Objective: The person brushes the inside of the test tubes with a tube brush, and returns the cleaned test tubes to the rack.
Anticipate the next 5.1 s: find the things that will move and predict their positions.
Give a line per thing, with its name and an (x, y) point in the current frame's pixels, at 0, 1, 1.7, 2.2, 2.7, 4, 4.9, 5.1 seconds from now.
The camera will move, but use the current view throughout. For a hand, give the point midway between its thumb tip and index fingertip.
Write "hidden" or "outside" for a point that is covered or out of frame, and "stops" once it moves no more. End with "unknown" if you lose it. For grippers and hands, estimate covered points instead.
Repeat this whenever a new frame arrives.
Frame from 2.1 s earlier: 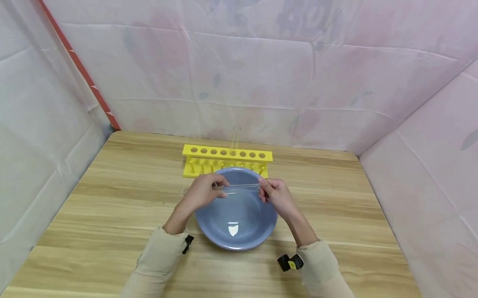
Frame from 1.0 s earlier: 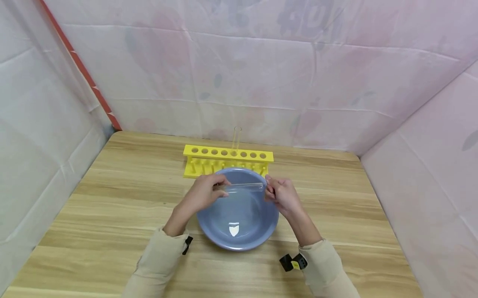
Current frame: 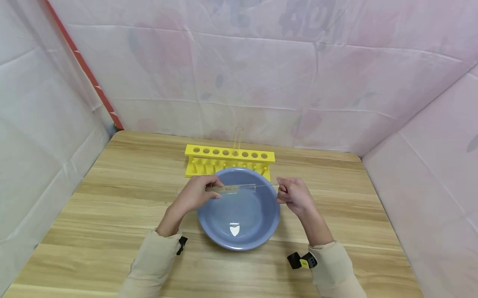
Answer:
clear glass test tube: (218, 190) (211, 191) (208, 192) (207, 192) (201, 194) (193, 190) (202, 192) (202, 192)
wire-handled tube brush: (243, 187) (247, 188) (251, 187) (257, 188) (263, 187) (273, 183) (270, 187) (268, 188)
left hand: (228, 195) (220, 195) (213, 196) (211, 197) (204, 198) (200, 193) (207, 195) (208, 196)
right hand: (291, 186) (298, 186) (300, 186) (307, 188) (311, 188) (321, 187) (317, 187) (314, 187)

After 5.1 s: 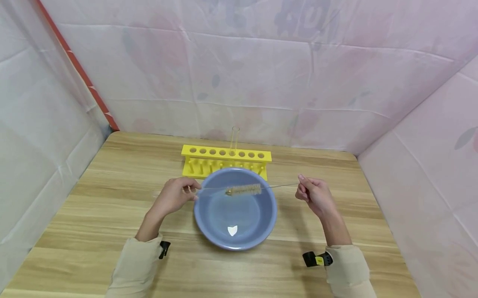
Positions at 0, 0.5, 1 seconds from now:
wire-handled tube brush: (265, 187) (255, 187) (245, 185)
right hand: (311, 185) (301, 185) (290, 183)

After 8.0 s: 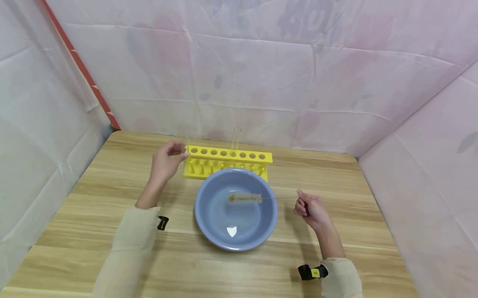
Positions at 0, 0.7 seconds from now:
clear glass test tube: (184, 151) (190, 126)
left hand: (191, 150) (195, 125)

